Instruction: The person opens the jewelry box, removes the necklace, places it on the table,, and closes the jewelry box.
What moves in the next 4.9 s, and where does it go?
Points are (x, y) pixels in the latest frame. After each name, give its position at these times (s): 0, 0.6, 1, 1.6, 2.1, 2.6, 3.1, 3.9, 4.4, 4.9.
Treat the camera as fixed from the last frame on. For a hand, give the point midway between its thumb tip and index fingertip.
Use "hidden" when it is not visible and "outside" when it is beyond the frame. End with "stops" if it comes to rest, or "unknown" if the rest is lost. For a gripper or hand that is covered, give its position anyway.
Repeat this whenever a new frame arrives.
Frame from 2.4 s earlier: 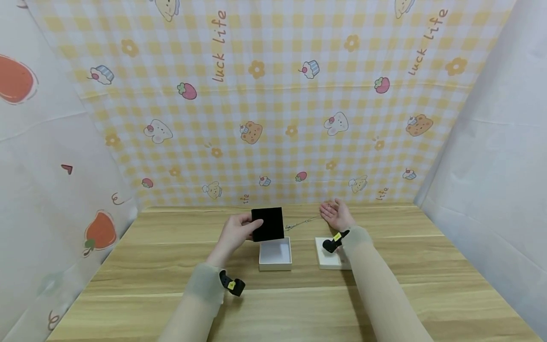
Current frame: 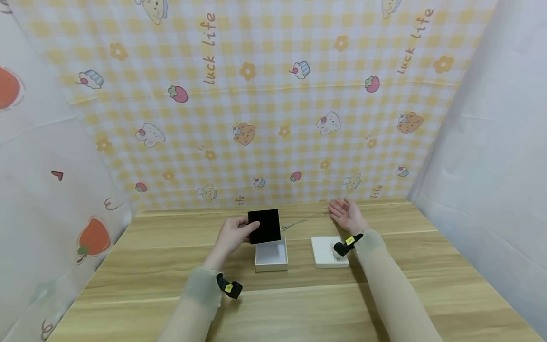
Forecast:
black square foam insert: (264, 226) (264, 225) (264, 225) (266, 225) (267, 227) (269, 227) (273, 224) stops
left hand: (254, 227) (254, 226) (255, 226) (256, 223) (258, 225) (258, 222) (249, 220) (256, 247) (256, 251) (256, 254)
right hand: (338, 200) (330, 197) (312, 202) (282, 218) (278, 224) (279, 225) (283, 222) stops

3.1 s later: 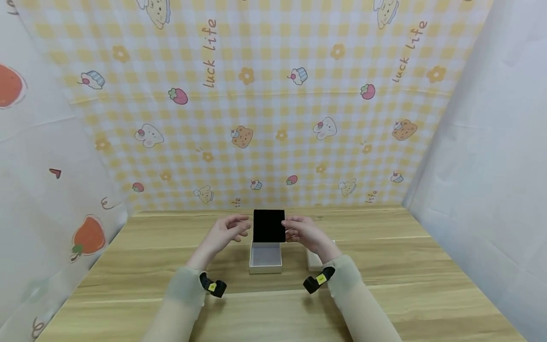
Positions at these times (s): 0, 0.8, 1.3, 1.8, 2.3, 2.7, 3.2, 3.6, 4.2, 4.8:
black square foam insert: (269, 226) (271, 224) (270, 225) (270, 227) (270, 231) (269, 234) (269, 239) (269, 242) (268, 245) (267, 246)
left hand: (245, 222) (251, 248) (251, 252) stops
right hand: (279, 224) (281, 224) (280, 225) (279, 225) (279, 226) (279, 225) (277, 231) (276, 232) (275, 235) (275, 237)

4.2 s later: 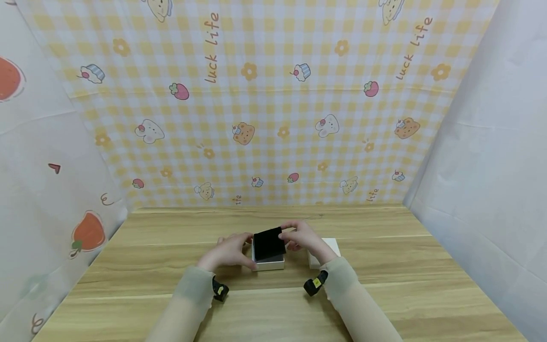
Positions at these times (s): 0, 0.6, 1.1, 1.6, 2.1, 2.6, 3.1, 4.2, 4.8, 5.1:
right hand: (276, 233) (277, 235) (276, 236) (275, 236) (274, 237) (273, 237) (273, 237) (274, 242) (270, 244) (270, 247)

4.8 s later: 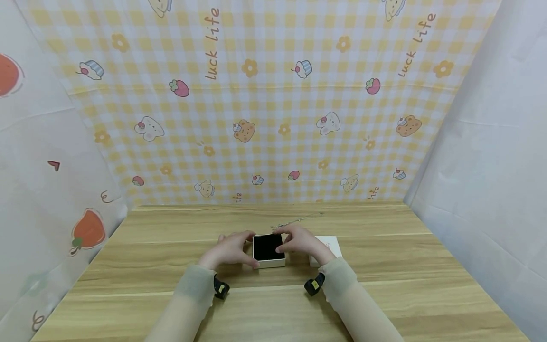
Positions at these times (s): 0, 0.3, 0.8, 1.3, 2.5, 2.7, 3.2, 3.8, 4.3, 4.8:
right hand: (271, 243) (270, 245) (271, 247) (269, 248) (261, 252) (259, 252) (255, 252) (268, 239) (291, 233) (308, 242)

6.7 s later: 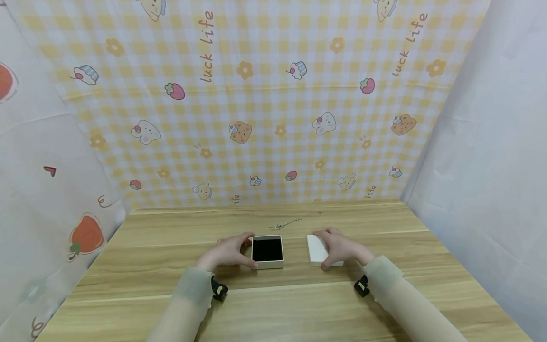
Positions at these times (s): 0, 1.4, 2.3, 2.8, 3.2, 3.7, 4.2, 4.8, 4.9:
white jewelry box lid: (323, 250) (313, 240) (303, 236) (294, 235) (287, 235) (281, 235) (276, 237) (270, 241) (269, 241)
right hand: (316, 252) (305, 241) (296, 236) (287, 235) (280, 235) (275, 235) (270, 238) (265, 241) (263, 242)

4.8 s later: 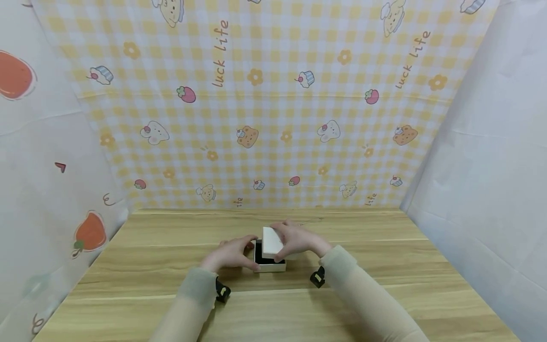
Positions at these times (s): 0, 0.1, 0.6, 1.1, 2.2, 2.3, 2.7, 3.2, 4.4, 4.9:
white jewelry box lid: (276, 242) (275, 242) (271, 244) (269, 245) (269, 246) (269, 246) (268, 247) (268, 249) stops
right hand: (269, 243) (267, 244) (263, 246) (262, 247) (262, 247) (262, 248) (261, 249) (260, 249) (260, 254) (260, 255)

